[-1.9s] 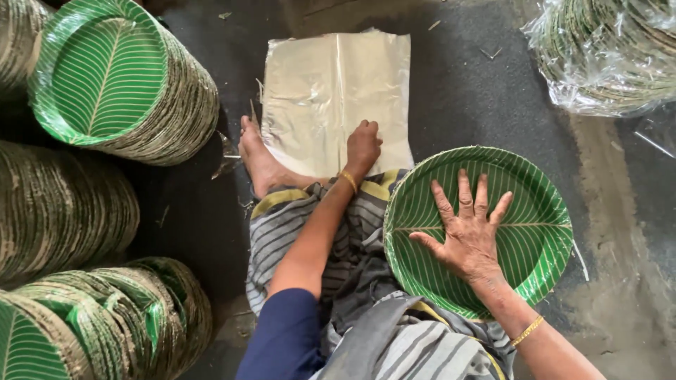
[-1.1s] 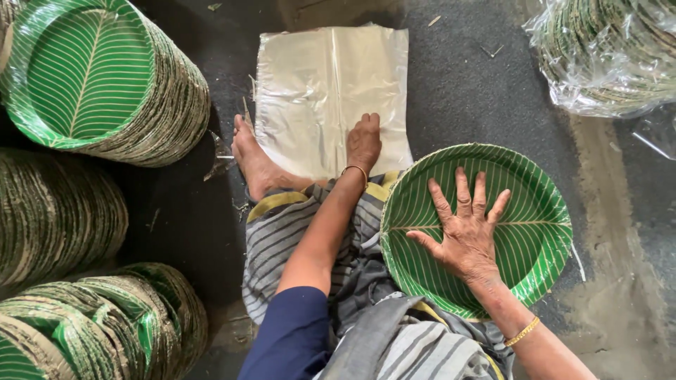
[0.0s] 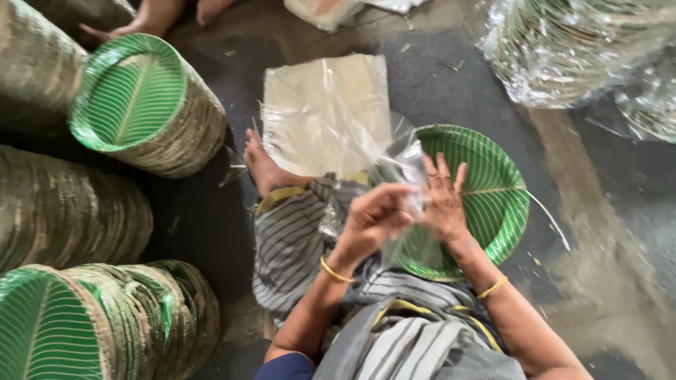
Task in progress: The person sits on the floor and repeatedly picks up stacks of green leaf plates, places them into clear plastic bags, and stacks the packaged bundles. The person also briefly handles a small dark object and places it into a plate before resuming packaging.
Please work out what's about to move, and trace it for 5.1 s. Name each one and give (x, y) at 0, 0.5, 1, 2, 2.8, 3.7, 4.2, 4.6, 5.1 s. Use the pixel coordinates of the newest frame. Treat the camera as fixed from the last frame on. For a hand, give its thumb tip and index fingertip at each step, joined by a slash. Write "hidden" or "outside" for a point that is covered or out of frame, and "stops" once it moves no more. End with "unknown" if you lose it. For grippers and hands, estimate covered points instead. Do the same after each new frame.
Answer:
clear plastic bag: (370, 169) (445, 182) (391, 210) (391, 216) (391, 222) (403, 218) (397, 208) (440, 205) (434, 209)
left hand: (402, 209)/(406, 188) (458, 298)/(457, 233) (463, 311)/(468, 247) (443, 282)/(444, 258) (443, 299)/(449, 273) (437, 244)/(442, 235) (434, 250)/(434, 234) (354, 217)/(353, 205) (342, 216)/(340, 198)
right hand: (399, 210)/(412, 173) (479, 215)/(477, 210) (494, 229)/(485, 221) (454, 225)/(453, 226) (458, 220)/(457, 228) (454, 229)/(454, 232) (466, 217)/(469, 224) (506, 201)/(500, 204) (507, 200)/(506, 205)

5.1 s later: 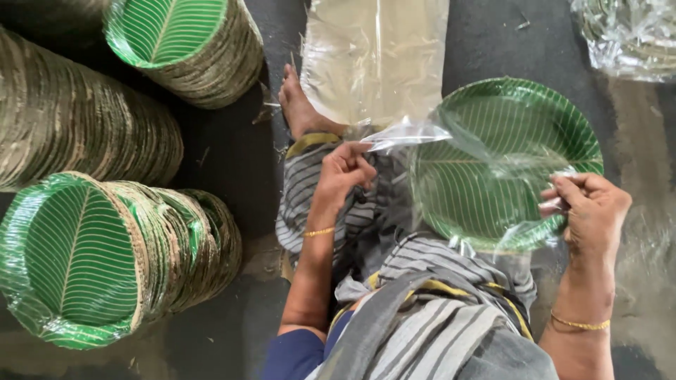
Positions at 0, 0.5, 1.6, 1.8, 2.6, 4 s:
stack of green leaf plates: (507, 164) (507, 164) (489, 171) (520, 181) (520, 181) (477, 178)
clear plastic bag: (470, 174) (469, 179) (466, 159) (443, 131) (524, 59) (487, 92)
left hand: (368, 167)/(368, 147) (385, 157)/(369, 127) (454, 109)/(447, 111) (520, 193)/(531, 177) (385, 79)/(400, 50) (418, 105)/(407, 109)
right hand: (557, 176)/(554, 181) (526, 174)/(524, 177) (514, 176)/(542, 154) (491, 180)/(540, 127) (642, 104)/(674, 59) (560, 121)/(538, 83)

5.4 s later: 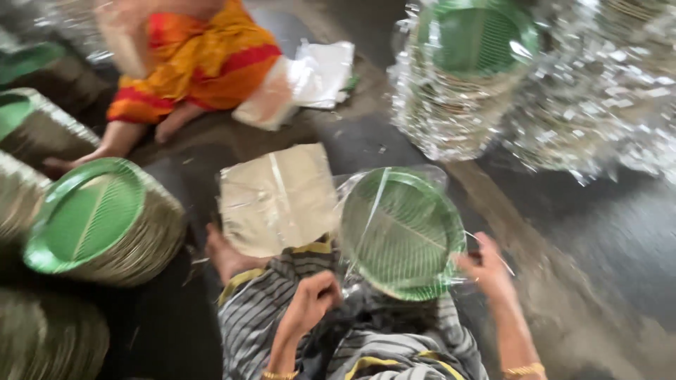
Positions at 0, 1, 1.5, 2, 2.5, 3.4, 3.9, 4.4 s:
stack of green leaf plates: (401, 232) (482, 40) hidden hidden hidden hidden hidden hidden
clear plastic bag: (396, 227) (471, 50) hidden hidden hidden hidden hidden hidden
green leaf plate: (84, 215) (84, 215) (84, 215) (84, 215) (110, 214) (311, 264) (281, 294) (253, 373)
crumpled green leaf plate: hidden hidden hidden hidden hidden hidden (337, 243) (353, 248)
left hand: (332, 296)/(331, 295) (329, 291)/(339, 290) (315, 292)/(310, 289) (162, 272)/(158, 265) (140, 245)/(139, 239) (347, 275)/(348, 269) (323, 296)/(313, 275) outside
right hand: (458, 258)/(478, 237) (520, 98)/(499, 100) (310, 347)/(285, 318) outside/(228, 379) (351, 343)/(328, 321) (373, 250)/(335, 221) (342, 278)/(342, 228) (393, 224)/(377, 205)

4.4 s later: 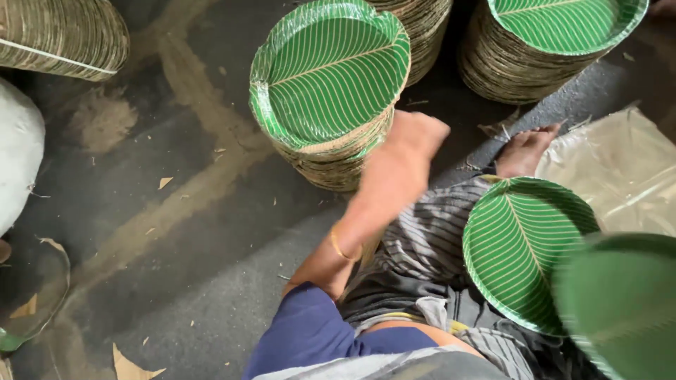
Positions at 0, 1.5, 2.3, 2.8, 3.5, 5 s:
green leaf plate: (530, 253) (552, 249) hidden hidden hidden hidden
crumpled green leaf plate: (628, 306) (318, 73) stops
small bunch of green leaf plates: (565, 13) (440, 104) (495, 244) (522, 257) (564, 307) (552, 314)
bunch of green leaf plates: hidden hidden hidden (653, 24) (653, 24) outside
left hand: (437, 160)/(444, 138) (433, 216)/(463, 208) (472, 210)/(476, 195) (524, 218)/(529, 204) (550, 137)/(554, 121) (556, 42)/(560, 38)
right hand: (644, 342)/(670, 316) (576, 302)/(609, 280) (550, 308)/(553, 295) (647, 315)/(653, 296) (616, 374)/(629, 353) (598, 378)/(614, 364)

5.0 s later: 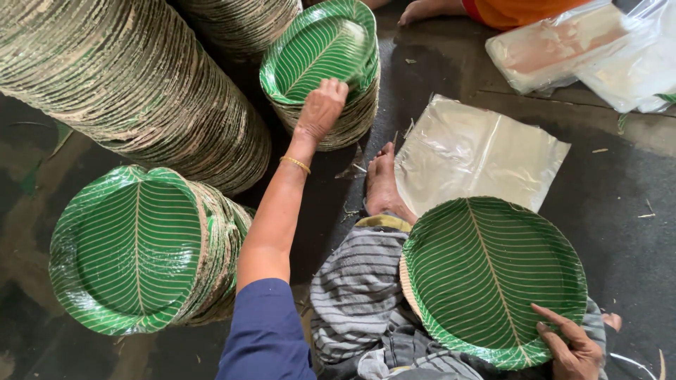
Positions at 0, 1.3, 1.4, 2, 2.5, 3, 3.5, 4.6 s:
small bunch of green leaf plates: (493, 282) (484, 277) (491, 275) (508, 280) (530, 287) (524, 290) (519, 290) (512, 288)
bunch of green leaf plates: (319, 53) (373, 110) (443, 151) (551, 317) outside outside outside outside
left hand: (337, 98)/(338, 94) (365, 149)/(370, 139) (394, 181)/(397, 172) (461, 367)/(462, 359) (473, 351)/(483, 314) (465, 324)/(474, 311) (459, 327)/(467, 301) (467, 334)/(468, 321)
right hand: (540, 330)/(541, 310) (543, 318)/(543, 293) (542, 322)/(549, 295) (579, 326)/(585, 303) (502, 338)/(518, 291) (466, 348)/(509, 290) (456, 351)/(505, 292) (453, 357)/(497, 303)

